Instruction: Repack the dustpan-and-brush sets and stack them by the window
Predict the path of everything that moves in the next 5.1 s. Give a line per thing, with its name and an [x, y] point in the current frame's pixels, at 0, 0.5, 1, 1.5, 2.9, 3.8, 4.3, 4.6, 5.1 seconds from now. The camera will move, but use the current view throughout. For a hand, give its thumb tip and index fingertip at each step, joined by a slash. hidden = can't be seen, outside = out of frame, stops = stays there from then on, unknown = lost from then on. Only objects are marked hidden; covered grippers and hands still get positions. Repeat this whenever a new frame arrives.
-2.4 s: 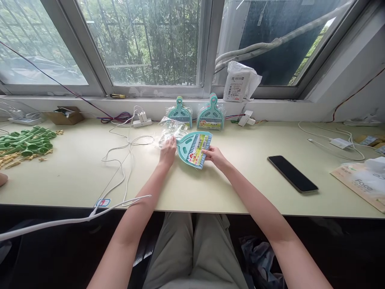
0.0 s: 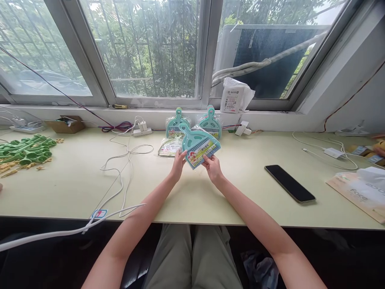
teal dustpan-and-brush set: [198, 145] [197, 146] [198, 147] [198, 145] [197, 147] [185, 150] [190, 153] stops
clear plastic bag: [198, 144] [197, 145] [198, 147] [198, 145] [197, 147] [185, 150] [190, 153] stops
left hand: [188, 151]/[187, 145] [191, 155]/[191, 151] [194, 157]/[191, 151] [194, 159]/[189, 148] [193, 159]/[188, 150] [179, 156]/[180, 153] [184, 160]/[186, 158] [188, 163]/[187, 158] [185, 160]/[186, 157]

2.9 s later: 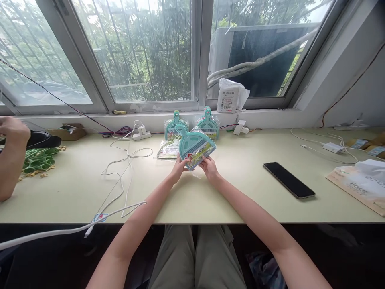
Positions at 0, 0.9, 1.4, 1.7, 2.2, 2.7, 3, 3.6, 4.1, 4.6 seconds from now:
teal dustpan-and-brush set: [195, 148] [183, 151] [188, 154] [190, 154] [189, 153] [191, 153] [191, 153] [194, 154] [196, 149] [195, 148]
clear plastic bag: [195, 148] [183, 151] [188, 154] [190, 154] [189, 153] [191, 153] [191, 153] [194, 154] [196, 149] [195, 148]
left hand: [191, 159]/[186, 150] [178, 157]/[179, 155] [183, 160]/[185, 159] [187, 164]/[185, 159] [184, 160]/[185, 158] [187, 163]/[188, 161] [189, 164]/[187, 160] [190, 164]/[187, 158] [189, 160]/[187, 157] [185, 157]/[184, 156]
right hand: [201, 155]/[200, 153] [205, 161]/[200, 149] [205, 155]/[202, 156] [206, 154]/[203, 155] [202, 155]/[203, 150] [207, 152]/[208, 156] [207, 154]/[207, 155] [207, 158]/[207, 152] [208, 155]/[212, 153] [207, 156]/[207, 150]

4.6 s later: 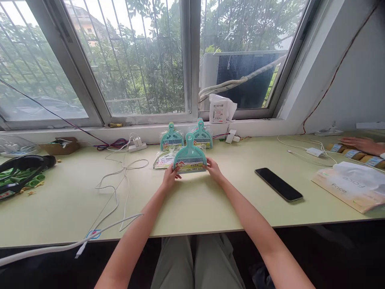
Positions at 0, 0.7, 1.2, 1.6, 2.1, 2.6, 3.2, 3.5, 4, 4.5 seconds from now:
teal dustpan-and-brush set: [190, 157] [192, 157] [207, 152] [202, 140] stops
clear plastic bag: [190, 157] [192, 157] [207, 152] [202, 140] stops
light green dustpan: [164, 160] [164, 160] [164, 160] [164, 160] [164, 160] [167, 154] [167, 156] [166, 155] [182, 153] [188, 156]
green brush with grey bristles: [165, 158] [165, 158] [165, 158] [165, 158] [165, 158] [167, 153] [166, 155] [166, 154] [181, 152] [187, 156]
colourful label card: [163, 165] [163, 165] [163, 165] [163, 165] [163, 165] [158, 143] [157, 148] [153, 150] [179, 158] [191, 161]
clear plastic bag: [164, 161] [164, 161] [164, 161] [164, 161] [164, 161] [161, 147] [163, 153] [162, 154] [183, 155] [189, 156]
left hand: [181, 167]/[179, 166] [181, 168]/[181, 167] [169, 167]/[168, 158] [165, 162]/[163, 158] [159, 164]/[159, 163] [157, 163]/[155, 161] [159, 166]/[159, 165] [162, 164]/[166, 164] [184, 172]/[179, 162] [186, 177]/[185, 163]
right hand: [202, 165]/[202, 159] [200, 168]/[203, 159] [216, 160]/[216, 156] [210, 150]/[214, 144] [208, 145]/[213, 141] [209, 144]/[214, 138] [207, 145]/[207, 148] [200, 155]/[200, 156] [198, 167]/[197, 172] [199, 163]/[202, 164]

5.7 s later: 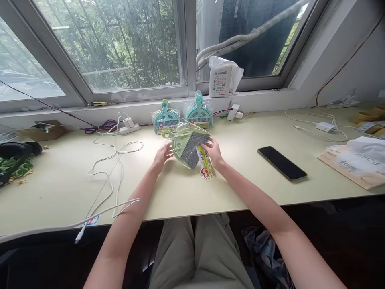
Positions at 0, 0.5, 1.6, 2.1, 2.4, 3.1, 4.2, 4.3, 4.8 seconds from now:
light green dustpan: [188, 146] [187, 155] [190, 148] [183, 149] [189, 156] [192, 157] [186, 160] [185, 160] [182, 163]
green brush with grey bristles: [188, 145] [188, 153] [190, 146] [181, 148] [187, 153] [189, 154] [223, 147] [218, 150] [217, 155]
colourful label card: [205, 162] [208, 163] [208, 159] [220, 151] [244, 144] [248, 147] stops
clear plastic bag: [186, 136] [181, 149] [129, 156] stops
left hand: [167, 143]/[173, 143] [165, 142]/[168, 140] [184, 150]/[185, 146] [171, 149]/[173, 148] [178, 151]/[179, 152] [180, 152]/[183, 153] [172, 149]/[177, 151] [171, 151]/[173, 156] [165, 152]/[167, 147]
right hand: [200, 143]/[204, 139] [198, 145]/[199, 139] [204, 142]/[206, 138] [221, 136]/[221, 140] [256, 133]/[253, 137] [226, 133]/[224, 130] [216, 133]/[216, 140] [215, 139]/[218, 144] [219, 142]/[218, 144]

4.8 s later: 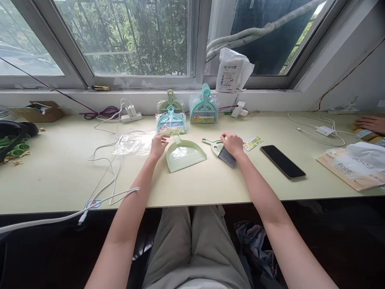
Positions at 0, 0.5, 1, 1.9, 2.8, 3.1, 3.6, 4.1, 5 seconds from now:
light green dustpan: [185, 155] [185, 155] [184, 155] [208, 154] [208, 152] [209, 152] [207, 150] [205, 150] [202, 159]
green brush with grey bristles: [220, 150] [221, 150] [220, 152] [207, 155] [207, 153] [208, 152] [206, 152] [205, 151] [201, 157]
left hand: [168, 142]/[171, 138] [162, 142]/[166, 137] [175, 143]/[172, 147] [191, 158]/[196, 158] [184, 151]/[191, 150] [186, 152]/[191, 150] [189, 153]/[196, 149] [186, 154]/[194, 151] [180, 139]/[178, 131]
right hand: [223, 137]/[222, 139] [228, 134]/[224, 133] [214, 146]/[218, 146] [200, 150]/[201, 148] [199, 152]/[200, 151] [199, 151]/[200, 151] [200, 151]/[200, 150] [198, 151]/[199, 150] [198, 149]/[198, 145]

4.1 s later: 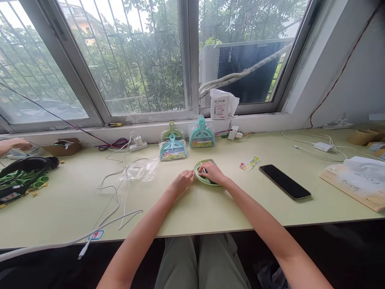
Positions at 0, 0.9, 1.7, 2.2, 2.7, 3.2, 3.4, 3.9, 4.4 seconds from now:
light green dustpan: [206, 173] [203, 182] [190, 167] [189, 168] [190, 169] [192, 171] [194, 171] stops
green brush with grey bristles: [206, 174] [202, 181] [189, 166] [188, 166] [189, 167] [190, 167] [192, 166] stops
colourful label card: [250, 164] [250, 164] [252, 161] [220, 168] [214, 179] [199, 179] [197, 177] stops
left hand: [188, 178]/[195, 175] [180, 164]/[179, 157] [184, 168]/[182, 163] [183, 167]/[181, 165] [184, 168]/[182, 166] [188, 170]/[185, 165] [190, 171]/[188, 166] [191, 176]/[187, 167] [191, 176]/[187, 166]
right hand: [200, 174]/[200, 173] [198, 173]/[198, 169] [236, 164]/[239, 163] [219, 161]/[219, 157] [215, 169]/[215, 164] [205, 169]/[209, 169] [201, 168]/[205, 168] [205, 165]/[205, 166] [208, 165]/[207, 165]

